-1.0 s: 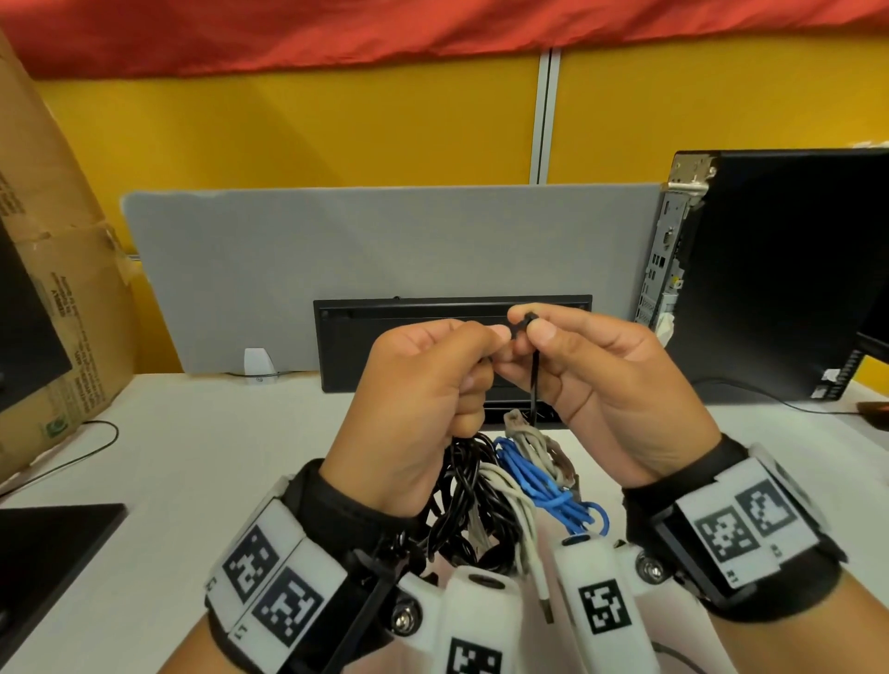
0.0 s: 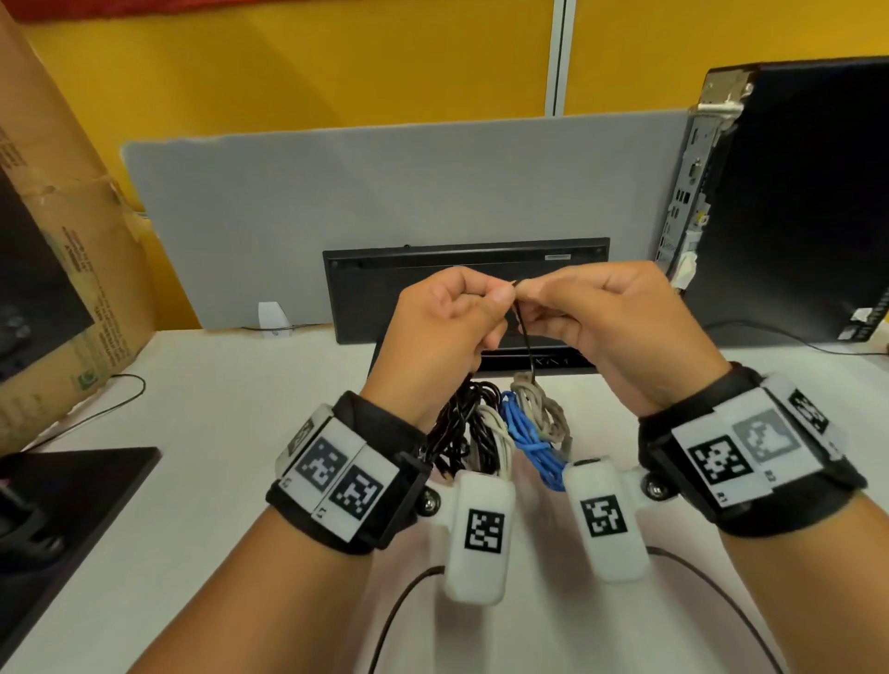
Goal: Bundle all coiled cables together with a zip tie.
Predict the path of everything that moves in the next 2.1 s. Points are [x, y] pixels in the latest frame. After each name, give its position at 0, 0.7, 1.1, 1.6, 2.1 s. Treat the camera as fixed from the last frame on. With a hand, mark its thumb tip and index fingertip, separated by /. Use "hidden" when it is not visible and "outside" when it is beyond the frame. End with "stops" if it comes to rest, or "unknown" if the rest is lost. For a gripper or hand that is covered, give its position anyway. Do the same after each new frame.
black zip tie: [524, 327] [540, 359] [545, 366] [565, 320] [567, 322]
bunch of coiled black, white, blue and grey cables: [500, 431] [506, 442] [517, 439] [542, 431] [550, 434]
left hand: [504, 289]/[511, 299] [527, 317]/[525, 330] [525, 335]/[527, 333] [527, 384]/[527, 385] [521, 391]/[521, 400]
right hand: [525, 289]/[514, 295] [534, 309]/[544, 349] [537, 306]/[547, 342] [621, 250]/[623, 277] [625, 249]/[623, 275]

